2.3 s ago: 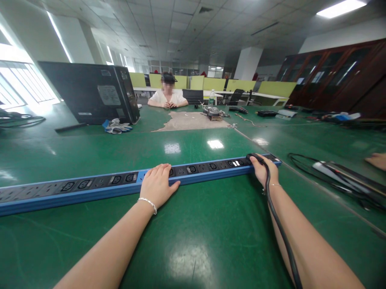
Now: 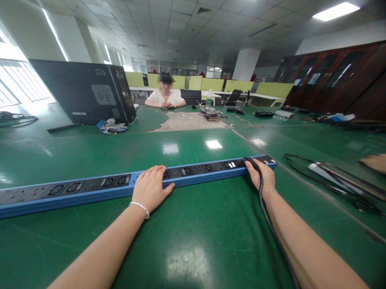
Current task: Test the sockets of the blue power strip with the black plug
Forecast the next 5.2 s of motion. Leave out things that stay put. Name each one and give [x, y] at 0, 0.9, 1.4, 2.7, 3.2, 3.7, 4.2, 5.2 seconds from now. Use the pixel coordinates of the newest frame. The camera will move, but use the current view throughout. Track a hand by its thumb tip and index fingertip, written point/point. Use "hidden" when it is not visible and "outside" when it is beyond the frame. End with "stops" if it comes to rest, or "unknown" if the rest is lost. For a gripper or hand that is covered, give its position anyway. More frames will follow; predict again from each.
black plug with cord: [248, 161] [258, 158] [255, 160] [255, 160] [255, 160] [255, 156] [248, 158] [247, 161]
right hand: [247, 162]/[247, 160] [259, 158]/[259, 158] [257, 161]/[257, 159] [257, 160]/[256, 156] [257, 161]/[257, 156] [259, 156]/[258, 153] [251, 158]/[250, 153] [249, 163]/[249, 157]

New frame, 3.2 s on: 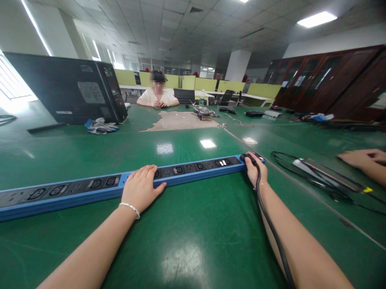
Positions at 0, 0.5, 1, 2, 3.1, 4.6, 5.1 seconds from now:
black plug with cord: [245, 157] [245, 154] [238, 156] [237, 159] [249, 152] [211, 163] [211, 164]
right hand: [247, 158]/[247, 154] [248, 153]/[248, 151] [241, 156]/[240, 152] [239, 160]/[239, 155] [249, 154]/[247, 155] [212, 166]/[211, 158] [212, 166]/[212, 158]

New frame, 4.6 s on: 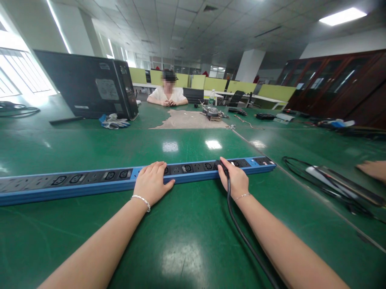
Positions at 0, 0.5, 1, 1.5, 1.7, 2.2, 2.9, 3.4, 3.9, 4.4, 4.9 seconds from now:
black plug with cord: [220, 164] [219, 165] [219, 164] [223, 162] [228, 160] [182, 165] [180, 163] [180, 164] [178, 165] [177, 168] [178, 170]
right hand: [220, 167]/[220, 159] [220, 167]/[220, 159] [220, 167]/[221, 160] [223, 164]/[223, 159] [229, 162]/[229, 157] [183, 166]/[182, 160] [178, 164]/[178, 158] [176, 164]/[178, 160] [177, 166]/[176, 160] [175, 171]/[176, 163] [181, 175]/[177, 162]

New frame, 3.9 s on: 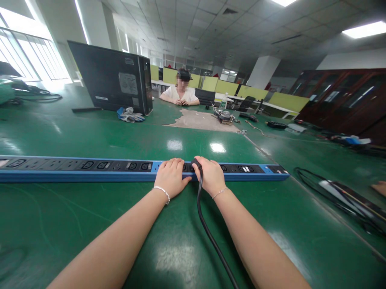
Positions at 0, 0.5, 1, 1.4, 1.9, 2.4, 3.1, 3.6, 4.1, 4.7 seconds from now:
black plug with cord: [195, 163] [193, 166] [194, 167] [196, 170] [196, 169] [195, 169] [158, 149] [152, 160] [156, 165] [157, 168]
left hand: [189, 177]/[185, 162] [189, 175]/[184, 162] [190, 175]/[190, 158] [193, 170]/[199, 164] [192, 170]/[198, 164] [194, 168]/[198, 165] [163, 152]/[160, 145] [155, 163]/[154, 156] [158, 166]/[160, 160] [160, 168]/[160, 162]
right hand: [194, 164]/[193, 158] [192, 168]/[192, 161] [197, 173]/[194, 160] [198, 178]/[196, 163] stops

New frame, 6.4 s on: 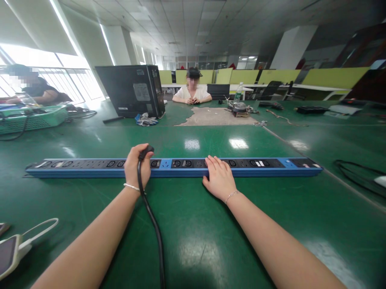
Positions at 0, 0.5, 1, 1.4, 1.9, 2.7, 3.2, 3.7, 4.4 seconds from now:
black plug with cord: [148, 150] [125, 158] [128, 158] [128, 161] [128, 163] [128, 164] [127, 164] [129, 163] [140, 156]
left hand: [151, 154]/[148, 148] [129, 158]/[127, 153] [131, 160]/[129, 154] [132, 163]/[132, 156] [133, 165]/[132, 159] [133, 166]/[131, 159] [132, 166]/[132, 158] [132, 165]/[133, 159] [143, 158]/[141, 151]

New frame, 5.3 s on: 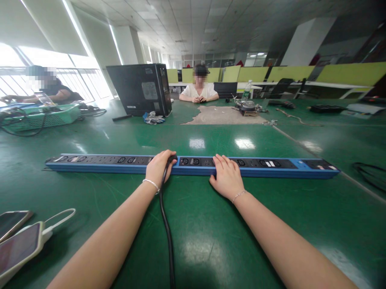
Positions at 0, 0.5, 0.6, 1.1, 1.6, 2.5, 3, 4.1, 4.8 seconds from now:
left hand: [174, 160]/[176, 155] [176, 163]/[177, 158] [176, 164]/[177, 159] [179, 169]/[174, 153] [170, 169]/[171, 157] [170, 165]/[171, 158] [169, 164]/[171, 159] [169, 166]/[172, 157] [173, 167]/[172, 156]
right hand: [213, 174]/[213, 158] [214, 174]/[214, 158] [214, 174]/[214, 158] [197, 176]/[192, 160] [171, 169]/[168, 157] [162, 184]/[169, 156] [162, 187]/[169, 156] [170, 167]/[168, 158] [174, 161]/[172, 155]

